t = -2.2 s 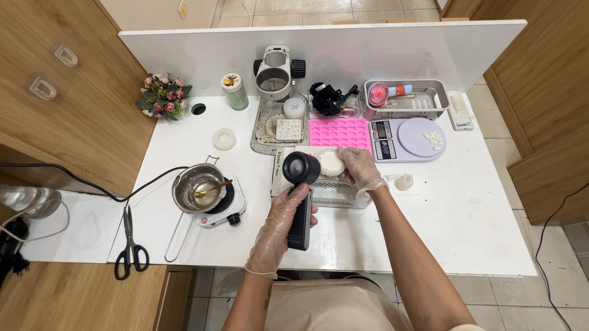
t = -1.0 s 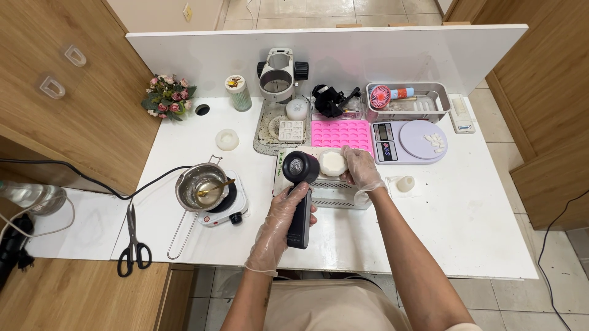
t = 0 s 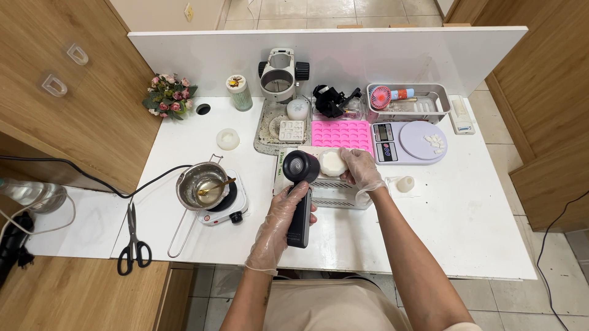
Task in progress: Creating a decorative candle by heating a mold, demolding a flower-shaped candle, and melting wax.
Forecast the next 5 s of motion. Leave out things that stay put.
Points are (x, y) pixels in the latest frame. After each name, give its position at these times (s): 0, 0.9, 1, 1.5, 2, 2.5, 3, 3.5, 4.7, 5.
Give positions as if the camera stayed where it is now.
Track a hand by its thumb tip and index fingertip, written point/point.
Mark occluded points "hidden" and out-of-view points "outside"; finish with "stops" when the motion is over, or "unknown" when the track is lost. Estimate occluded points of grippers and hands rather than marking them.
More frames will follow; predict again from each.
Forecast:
black handheld fan: (300, 194) (299, 193) (298, 193) (298, 192) (300, 196) (300, 195) (301, 190) (313, 187) (282, 187) (281, 185)
left hand: (306, 182)/(310, 191) (300, 179)/(307, 193) (296, 177)/(308, 192) (298, 180)/(308, 190) (300, 185)/(305, 196) (299, 186)/(307, 195) (294, 197)/(310, 184) (327, 196)/(322, 187) (262, 181)/(294, 198) (262, 179)/(289, 196)

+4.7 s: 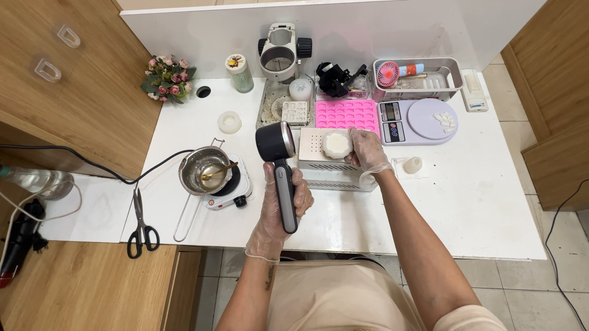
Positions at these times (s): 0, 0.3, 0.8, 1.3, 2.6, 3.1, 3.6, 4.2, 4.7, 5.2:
black handheld fan: (282, 172) (281, 170) (279, 172) (270, 133) (277, 106) stops
translucent silicone flower mold: (337, 144) (337, 145) (337, 143) (336, 145) (337, 151) (338, 153) (335, 149) (325, 156) (317, 163) (318, 171)
white flower-shaped candle: (337, 143) (337, 144) (337, 142) (336, 144) (337, 151) (338, 152) (334, 147) (324, 155) (317, 164) (318, 173)
left hand: (263, 166)/(296, 183) (263, 164)/(292, 181) (262, 164)/(289, 182) (275, 125)/(281, 137) (286, 118)/(263, 112) (330, 157)/(326, 148) (328, 162)/(324, 139) (313, 169)/(319, 142) (298, 161)/(308, 147) (299, 169)/(308, 158)
right hand: (350, 126)/(347, 143) (351, 126)/(348, 144) (351, 126)/(349, 144) (351, 127)/(348, 147) (352, 136)/(347, 154) (353, 146)/(348, 150) (355, 140)/(347, 138) (345, 150)/(350, 139) (338, 163)/(331, 154) (332, 160)/(329, 163)

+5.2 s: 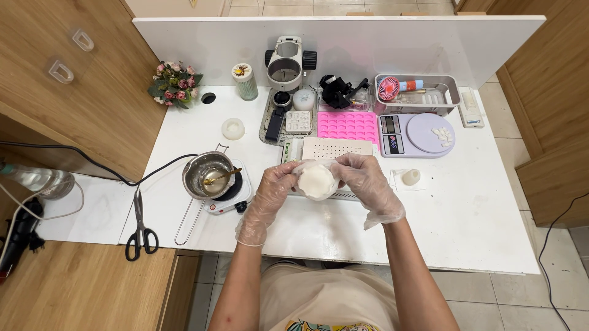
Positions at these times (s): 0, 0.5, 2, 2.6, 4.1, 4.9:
translucent silicone flower mold: (317, 178) (312, 170) (335, 156) (353, 146) (329, 157) (339, 147)
white flower-shaped candle: (317, 180) (302, 172) (330, 143) (352, 136) (372, 129) (380, 135)
left hand: (298, 176)/(307, 165) (282, 170)/(293, 159) (313, 156)/(316, 133) (333, 149)/(335, 129) (318, 169)/(319, 145) (345, 159)/(327, 137)
right hand: (331, 168)/(328, 170) (330, 159)/(324, 163) (352, 148)/(346, 144) (369, 140)/(366, 96) (406, 122)/(364, 116) (424, 117)/(365, 119)

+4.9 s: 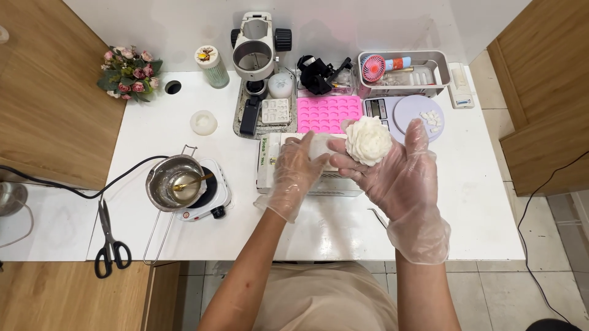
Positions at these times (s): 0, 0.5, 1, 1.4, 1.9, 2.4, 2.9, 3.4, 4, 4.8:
white flower-shaped candle: (368, 141) (369, 147) (373, 157) (382, 168) (383, 173) (388, 177) (335, 158) (282, 171) (247, 217) (179, 176)
left hand: (330, 157)/(309, 131) (309, 135)/(308, 118) (386, 194)/(358, 123) (394, 206)/(365, 130) (392, 203)/(365, 148) (398, 205)/(379, 155) (328, 179)/(325, 139) (259, 174)/(284, 152) (241, 229)/(240, 189) (175, 186)/(177, 168)
right hand: (421, 119)/(350, 121) (451, 121)/(353, 128) (460, 138)/(365, 128) (485, 150)/(377, 128) (440, 162)/(392, 127) (416, 195)/(394, 131) (395, 180)/(360, 141) (415, 139)/(392, 134) (332, 151)/(332, 146) (339, 154)/(339, 146)

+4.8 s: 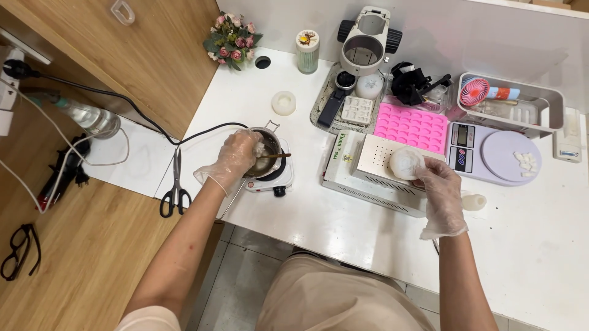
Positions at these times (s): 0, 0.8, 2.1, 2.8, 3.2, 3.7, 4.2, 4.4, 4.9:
translucent silicone flower mold: (406, 164) (406, 161) (425, 149) stops
small gold spoon: (275, 155) (275, 155) (275, 155) (245, 146) (257, 144) (254, 143) (274, 136) stops
left hand: (253, 155)/(259, 139) (220, 207)/(217, 199) (209, 199)/(203, 190) (175, 229)/(153, 227) (181, 235)/(157, 231) stops
right hand: (418, 169)/(418, 162) (421, 166)/(420, 163) (371, 203)/(373, 187) (264, 142)/(264, 143) (287, 151)/(278, 144) (280, 145)/(270, 140) (303, 121)/(297, 126) (304, 123)/(298, 127) (299, 122)/(294, 128)

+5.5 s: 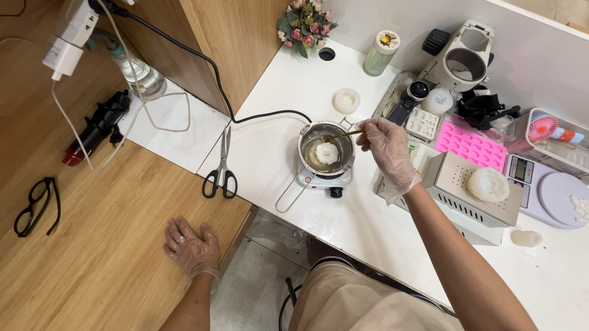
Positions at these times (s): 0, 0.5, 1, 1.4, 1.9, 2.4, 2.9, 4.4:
small gold spoon: (345, 134) (344, 146) (344, 146) (341, 148) stops
right hand: (368, 124)/(358, 130) (373, 137)/(364, 140) (371, 139)/(361, 141) (367, 139)/(358, 142) (362, 135)/(353, 139) (357, 135)/(347, 140) (356, 140)/(347, 144) (358, 155)/(352, 151)

